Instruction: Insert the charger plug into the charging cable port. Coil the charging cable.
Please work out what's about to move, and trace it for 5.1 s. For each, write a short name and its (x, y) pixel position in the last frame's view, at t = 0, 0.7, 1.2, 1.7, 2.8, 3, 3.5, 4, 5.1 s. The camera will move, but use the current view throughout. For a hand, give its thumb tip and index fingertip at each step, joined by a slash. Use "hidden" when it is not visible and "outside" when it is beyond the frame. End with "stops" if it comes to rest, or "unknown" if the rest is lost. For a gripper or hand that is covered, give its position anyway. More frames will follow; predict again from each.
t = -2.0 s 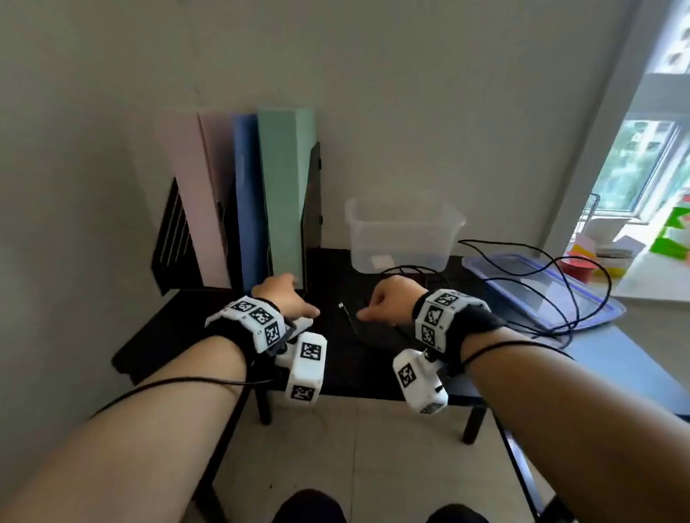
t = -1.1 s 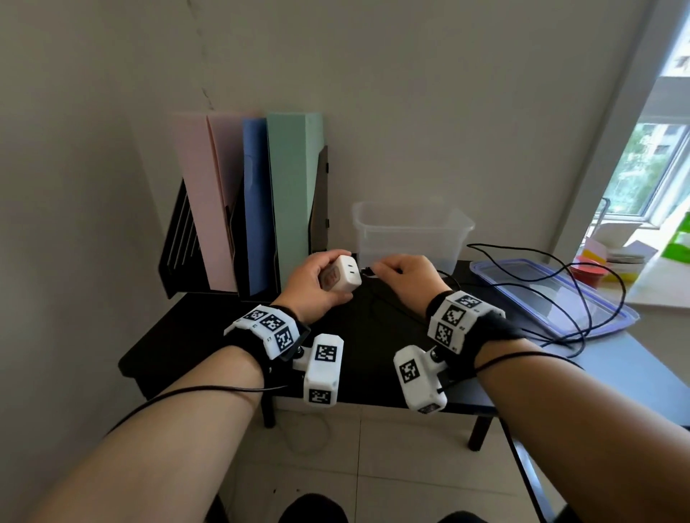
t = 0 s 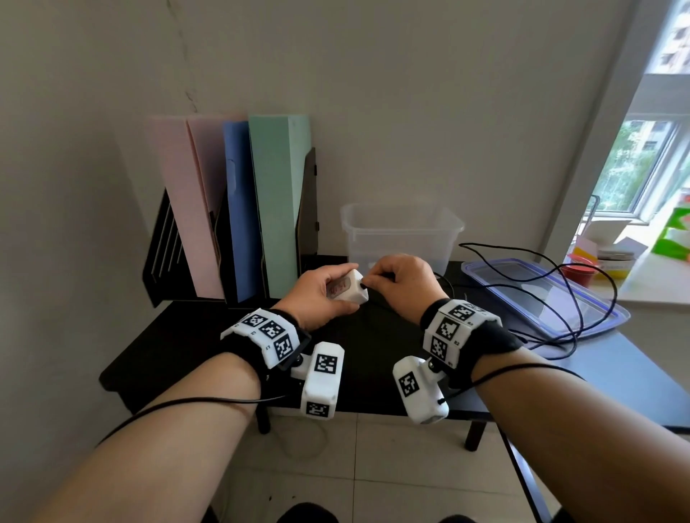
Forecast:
white charger plug: (349, 287) (316, 289) (356, 303) (340, 272) (351, 295) (359, 297) (370, 309) (361, 304) hidden
black charging cable: (517, 293) (411, 256) (408, 245) (403, 237) (373, 267) (373, 248) (395, 255) (384, 235) (415, 212)
left hand: (356, 306)/(357, 262) (322, 242)/(333, 264) (356, 232)/(363, 250) (310, 169)/(323, 188) (342, 196)/(362, 206) (359, 198)/(376, 215) (391, 226)/(397, 230) (364, 214)/(388, 218) (261, 200)/(272, 219)
right hand: (364, 276)/(365, 282) (428, 263)/(419, 267) (402, 198)/(387, 191) (425, 273)/(426, 276) (375, 257)/(370, 237) (368, 249)/(370, 199) (381, 226)/(381, 224) (373, 254)/(377, 250) unknown

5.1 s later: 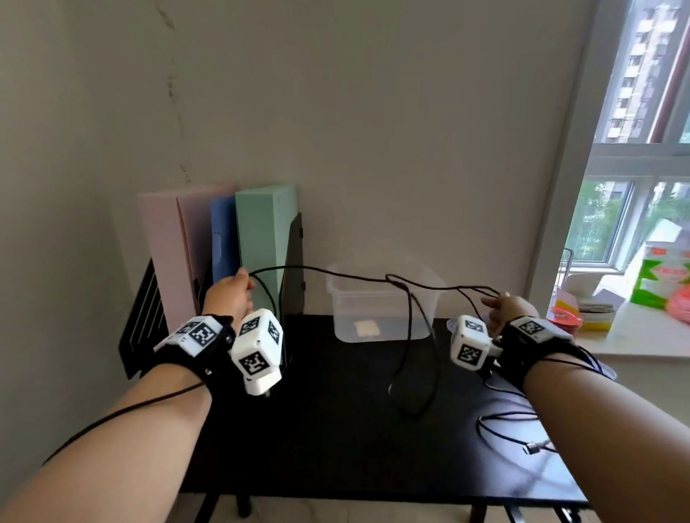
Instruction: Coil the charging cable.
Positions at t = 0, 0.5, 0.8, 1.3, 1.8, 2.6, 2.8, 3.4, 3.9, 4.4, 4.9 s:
white charger plug: hidden hidden (296, 348) (257, 352) (261, 356) (329, 353) (316, 340) hidden hidden (327, 365) (290, 358)
black charging cable: (394, 280) (370, 308) (343, 290) (368, 267) (346, 293) (350, 263) (334, 264) (330, 299) (360, 304) (349, 281) (308, 280)
left hand: (245, 268)/(255, 287) (276, 253)/(284, 269) (268, 240)/(274, 255) (221, 248)/(232, 263) (228, 248)/(238, 264) (303, 237)/(305, 253) (283, 236)/(282, 248) (308, 261)/(321, 269) (347, 272)/(352, 288) (305, 242)/(309, 268) (250, 253)/(259, 268)

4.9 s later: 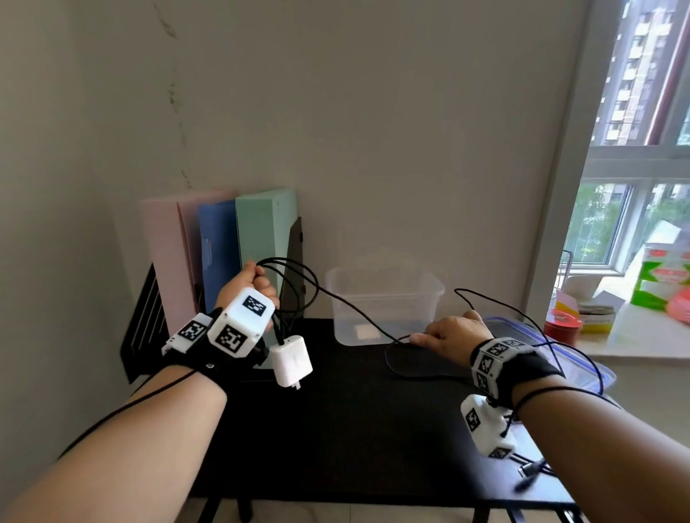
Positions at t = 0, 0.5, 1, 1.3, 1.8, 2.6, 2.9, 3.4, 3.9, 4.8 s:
white charger plug: (290, 361) (315, 377) (345, 395) (333, 385) (332, 375) (289, 355) (290, 368) (313, 379) (340, 392) (301, 351)
black charging cable: (307, 284) (339, 298) (377, 323) (367, 305) (353, 291) (300, 276) (312, 287) (346, 322) (376, 305) (317, 268)
left hand: (250, 258)/(259, 272) (319, 276)/(328, 283) (343, 278)/(353, 295) (337, 274)/(342, 296) (316, 256)/(323, 279) (250, 247)/(254, 265) (266, 250)/(280, 269) (349, 281)/(357, 295) (347, 271)/(350, 300) (272, 243)/(280, 257)
right hand: (408, 334)/(429, 353) (347, 327)/(347, 324) (346, 286)/(358, 268) (364, 291)/(362, 298) (378, 285)/(369, 303) (412, 338)/(409, 351) (405, 323)/(397, 320) (339, 312)/(342, 300) (368, 265)/(367, 296) (421, 313)/(415, 322)

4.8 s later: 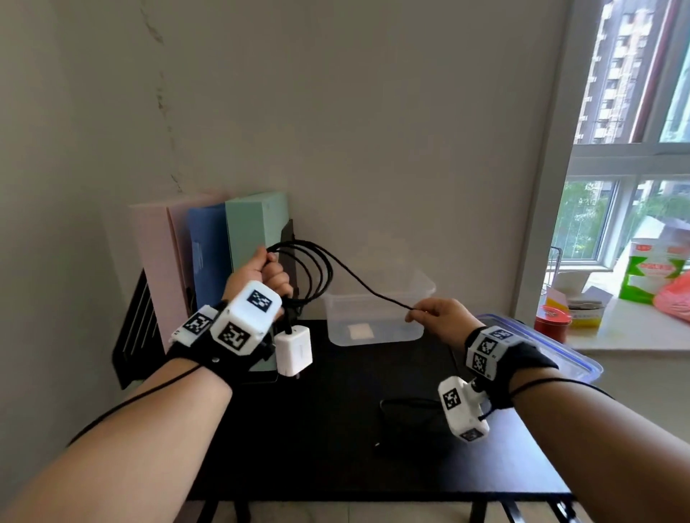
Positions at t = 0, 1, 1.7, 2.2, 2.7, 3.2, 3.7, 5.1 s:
white charger plug: (293, 352) hidden (295, 368) (319, 391) hidden hidden hidden (320, 392)
black charging cable: (307, 270) (348, 314) (304, 278) (342, 301) (339, 308) (347, 306) (318, 300) (345, 302)
left hand: (262, 245)/(270, 259) (354, 287)/(365, 296) (285, 258)/(292, 273) (311, 268)/(313, 288) (325, 281)/(332, 288) (349, 288)/(359, 291) (295, 275)/(305, 286) (315, 263)/(320, 287)
right hand: (411, 311)/(406, 321) (352, 301)/(359, 286) (450, 292)/(463, 295) (416, 277)/(414, 297) (372, 324)/(380, 326) (352, 328)/(338, 305) (383, 343)/(373, 331) (383, 311)/(396, 322)

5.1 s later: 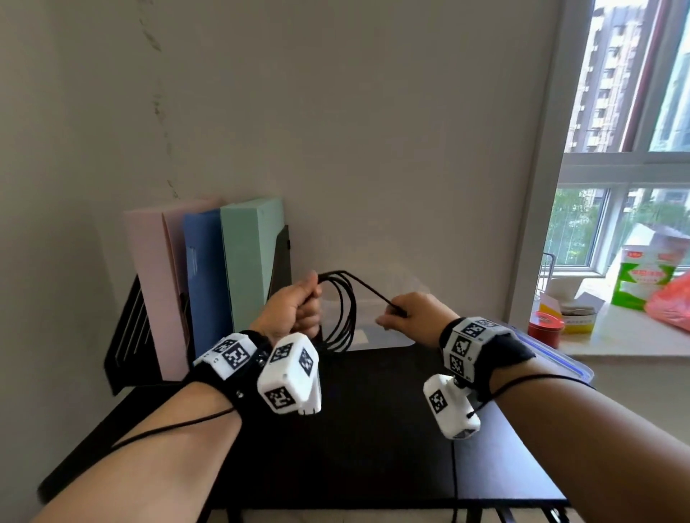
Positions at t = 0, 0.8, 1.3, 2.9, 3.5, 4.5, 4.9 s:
white charger plug: (313, 398) (306, 393) hidden (277, 418) (304, 412) (307, 397) (336, 379)
black charging cable: (339, 307) (324, 303) (334, 301) (312, 298) (317, 296) (336, 310) (341, 295)
left hand: (309, 269)/(313, 293) (299, 271)/(303, 288) (324, 275)/(330, 293) (276, 292)/(280, 308) (295, 280)/(299, 300) (314, 275)/(314, 298) (316, 259)/(320, 277)
right hand: (377, 317)/(390, 328) (392, 310)/(403, 317) (349, 341)/(361, 335) (501, 296)/(509, 298) (415, 278)/(418, 303) (427, 288)/(420, 294) (402, 324)/(390, 315)

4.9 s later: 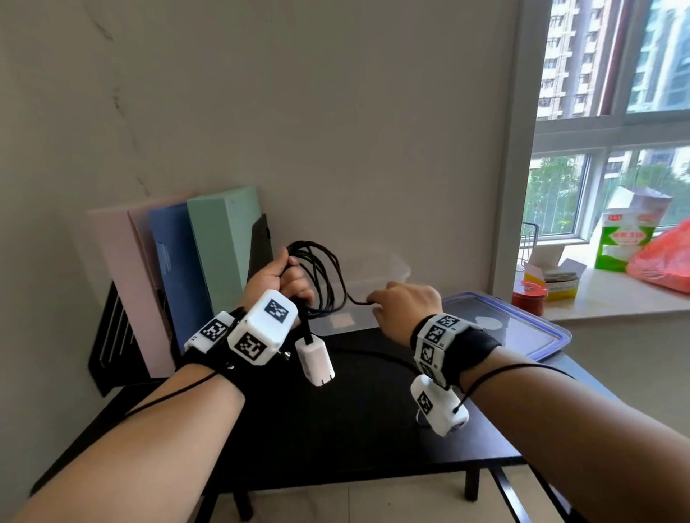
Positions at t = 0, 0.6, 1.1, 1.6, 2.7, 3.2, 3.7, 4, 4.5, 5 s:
white charger plug: (315, 360) (290, 351) hidden hidden (324, 378) (332, 379) (335, 392) (334, 387) (292, 375) (320, 372)
black charging cable: (316, 278) (289, 273) (321, 293) (349, 309) (329, 299) (333, 292) (342, 299) (343, 297) (301, 278) (316, 276)
left hand: (286, 244)/(291, 262) (264, 256)/(260, 262) (333, 277)/(338, 289) (365, 292)/(354, 308) (353, 322)/(364, 302) (356, 321)/(353, 321) (364, 328)/(373, 321) (363, 314)/(370, 316) (313, 282)/(319, 298) (344, 294)/(346, 299)
right hand: (379, 302)/(368, 295) (361, 307)/(369, 310) (321, 294)/(322, 292) (346, 331)/(328, 275) (334, 275)/(334, 274) (338, 274)/(338, 274) (347, 274)/(348, 274) (352, 272)/(353, 270) (370, 271)/(371, 283) (346, 244)/(337, 257)

